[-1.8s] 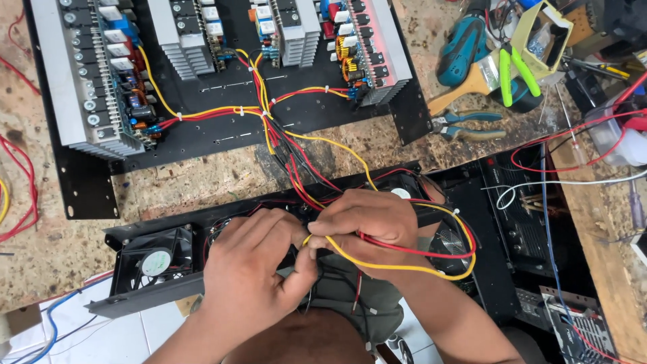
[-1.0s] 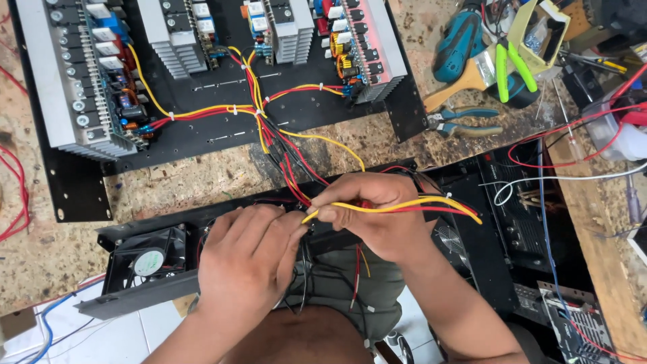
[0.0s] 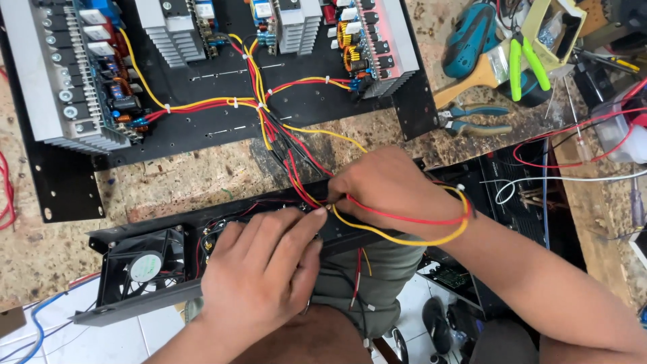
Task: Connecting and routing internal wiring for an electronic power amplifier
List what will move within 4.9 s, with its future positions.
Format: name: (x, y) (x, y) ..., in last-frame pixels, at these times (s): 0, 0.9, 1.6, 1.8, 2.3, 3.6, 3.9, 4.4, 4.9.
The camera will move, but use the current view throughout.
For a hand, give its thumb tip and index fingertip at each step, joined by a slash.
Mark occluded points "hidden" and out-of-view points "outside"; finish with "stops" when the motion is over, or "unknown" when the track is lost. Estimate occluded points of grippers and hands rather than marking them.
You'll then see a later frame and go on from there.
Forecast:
black amplifier panel with fans: (259, 235) (282, 241) (291, 239) (285, 233) (282, 235) (289, 237) (293, 232) (300, 229) (296, 226)
yellow wire: (430, 243) (465, 252) (469, 196) (456, 163) (439, 152) (430, 229) (429, 237) (406, 257) (422, 251)
red wire: (440, 221) (504, 251) (504, 251) (527, 182) (492, 183) (459, 187) (466, 219) stops
left hand: (315, 239)/(319, 214) (373, 239)/(370, 222) (351, 227)/(362, 208) (319, 215)/(342, 194) (342, 229)/(348, 218) (351, 214)/(350, 207) (346, 212)/(347, 202) (346, 218)/(353, 197) (372, 234)/(365, 190)
right hand: (338, 205)/(338, 204) (356, 181)/(362, 183) (386, 204)/(375, 198) (375, 191)/(366, 184) (362, 177)/(339, 170) (375, 215)/(363, 184) (352, 247)/(345, 244) (334, 241)/(334, 242) (350, 238)/(349, 243)

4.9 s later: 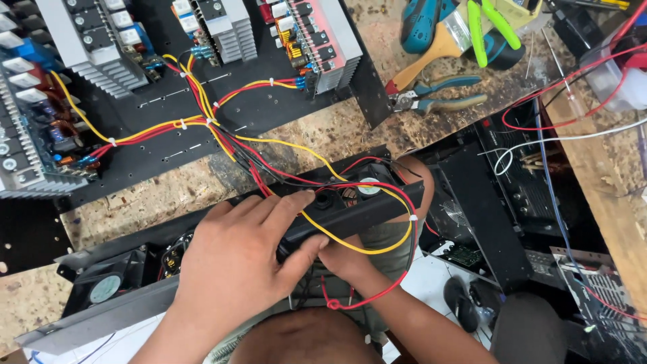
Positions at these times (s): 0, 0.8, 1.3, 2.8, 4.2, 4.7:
yellow wire: (392, 247) (392, 266) (397, 243) (378, 190) (333, 172) (325, 192)
red wire: (412, 212) (412, 212) (412, 212) (412, 212) (333, 219) (385, 197)
left hand: (322, 241)/(310, 195) (324, 250)/(297, 191) (314, 230)/(305, 210) (302, 202)/(304, 180) (301, 232)/(308, 219) (304, 241)/(307, 230)
right hand: (326, 239)/(328, 245) (320, 229)/(327, 249) (320, 228)/(329, 254) (303, 221)/(308, 241) (305, 287)/(313, 258) (381, 271)/(381, 248)

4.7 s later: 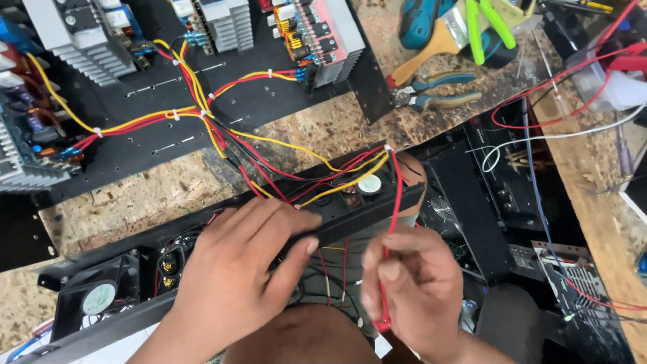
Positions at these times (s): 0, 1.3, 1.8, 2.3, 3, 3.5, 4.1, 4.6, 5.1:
red wire: (397, 192) (378, 198) (379, 196) (343, 187) (336, 179) (340, 177) (363, 182) (323, 210) (291, 216)
left hand: (312, 238)/(314, 227) (289, 276)/(297, 230) (292, 273)/(295, 221) (282, 260)/(285, 228) (278, 234)/(284, 185) (262, 234)/(280, 165) (262, 206)/(279, 180) (282, 202)/(283, 230) (245, 194)/(261, 186)
right hand: (389, 267)/(389, 244) (319, 253)/(310, 242) (316, 253)/(303, 237) (299, 238)/(283, 218) (305, 222)/(317, 194) (280, 223)/(282, 209) (281, 216)/(277, 211) (316, 214)/(304, 208) (312, 218)/(307, 208)

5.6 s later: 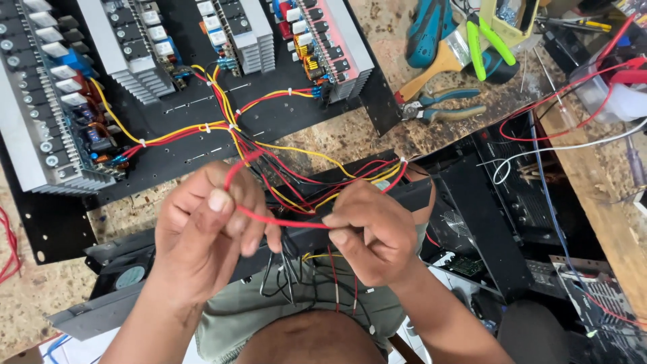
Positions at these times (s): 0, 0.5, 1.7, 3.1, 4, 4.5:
black amplifier panel with fans: (253, 243) (253, 243) (253, 243) (256, 236) (256, 236) (235, 245)
red wire: (308, 224) (316, 225) (300, 182) (303, 173) (311, 182) (285, 192)
left hand: (228, 199)/(237, 213) (238, 206)/(231, 196) (249, 199)/(242, 198) (300, 244)/(274, 217) (304, 243)/(277, 216) (273, 201)/(259, 189)
right hand: (338, 229)/(328, 220) (347, 229)/(340, 220) (335, 182)/(323, 177) (309, 172)/(305, 176) (334, 193)/(321, 196) (294, 176)/(299, 181)

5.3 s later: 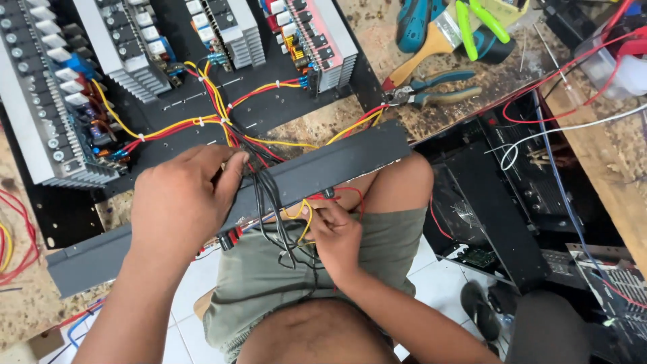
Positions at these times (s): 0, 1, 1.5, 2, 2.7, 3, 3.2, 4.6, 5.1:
black amplifier panel with fans: (235, 207) (231, 219) (236, 222) (234, 210) (233, 206) (230, 205) stops
yellow wire: (349, 129) (349, 129) (322, 186) (326, 183) (311, 190) (345, 196) (345, 190) (312, 153) (296, 156)
red wire: (359, 119) (326, 160) (317, 174) (307, 162) (295, 179) (326, 181) (327, 173) (283, 160) (275, 158)
left hand: (240, 158)/(232, 161) (275, 209)/(254, 179) (290, 238)/(262, 189) (292, 231)/(267, 191) (287, 228)/(268, 191) (288, 226)/(266, 189) (289, 226)/(267, 190) (288, 218)/(264, 189) (283, 218)/(265, 190)
right hand: (307, 211)/(307, 207) (337, 256)/(352, 255) (313, 187)/(313, 149) (315, 150)/(319, 162) (282, 194)/(300, 182) (353, 184)/(336, 167) (343, 166)/(337, 176) (318, 173)/(289, 180) (288, 189)/(281, 188)

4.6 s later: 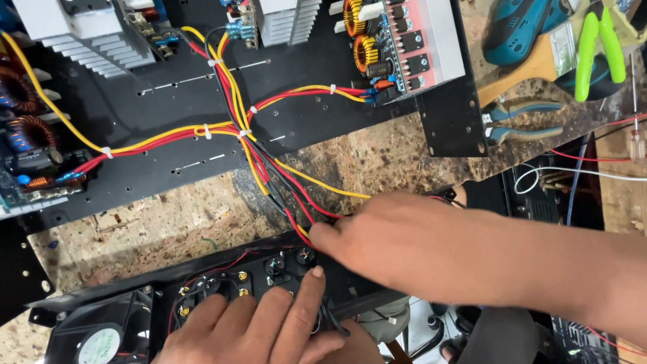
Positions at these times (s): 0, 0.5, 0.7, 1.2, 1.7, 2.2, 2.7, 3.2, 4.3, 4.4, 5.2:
yellow wire: (359, 196) (340, 202) (345, 199) (338, 205) (339, 208) (331, 209) (335, 213) (311, 215) (378, 198) (379, 208) (394, 223)
red wire: (329, 214) (321, 214) (327, 210) (330, 214) (331, 216) (328, 219) (327, 219) (307, 224) (382, 240) (381, 244) (397, 245)
left hand: (347, 331)/(310, 272) (343, 334)/(310, 273) (344, 331)/(310, 273) (347, 336)/(308, 275) (346, 335)/(311, 276) (349, 330)/(309, 270) (341, 327)/(292, 275) (354, 324)/(284, 309) (353, 326)/(284, 317) (353, 330)/(281, 327) (359, 329)/(280, 329)
right hand: (382, 250)/(336, 247) (338, 267)/(331, 268) (373, 272)/(348, 255) (368, 254)/(366, 260) (361, 257)/(377, 261) (374, 256)/(379, 266) (363, 249)/(368, 251) (357, 266)/(369, 274) (384, 207)/(386, 213) (384, 219)/(381, 223) (400, 283)/(360, 238)

